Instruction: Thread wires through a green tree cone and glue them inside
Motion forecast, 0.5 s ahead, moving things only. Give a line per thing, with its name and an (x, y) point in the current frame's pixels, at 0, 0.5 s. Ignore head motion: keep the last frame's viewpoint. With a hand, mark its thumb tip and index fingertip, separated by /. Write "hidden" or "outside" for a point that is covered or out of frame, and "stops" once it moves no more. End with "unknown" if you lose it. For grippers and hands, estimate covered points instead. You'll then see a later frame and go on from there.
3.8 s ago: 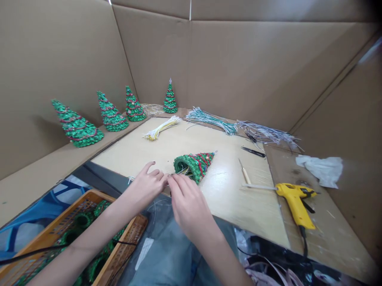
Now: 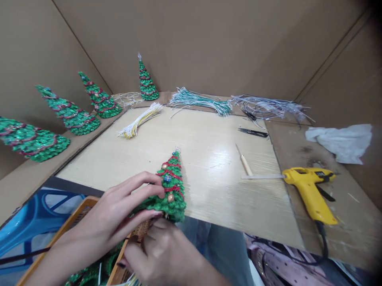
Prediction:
decorated green tree cone: (169, 189) (157, 185)
bunch of white and yellow wires: (131, 279) (107, 272)
left hand: (153, 206)/(165, 199) (128, 192)/(133, 184)
right hand: (119, 254)/(137, 252) (120, 237)/(122, 246)

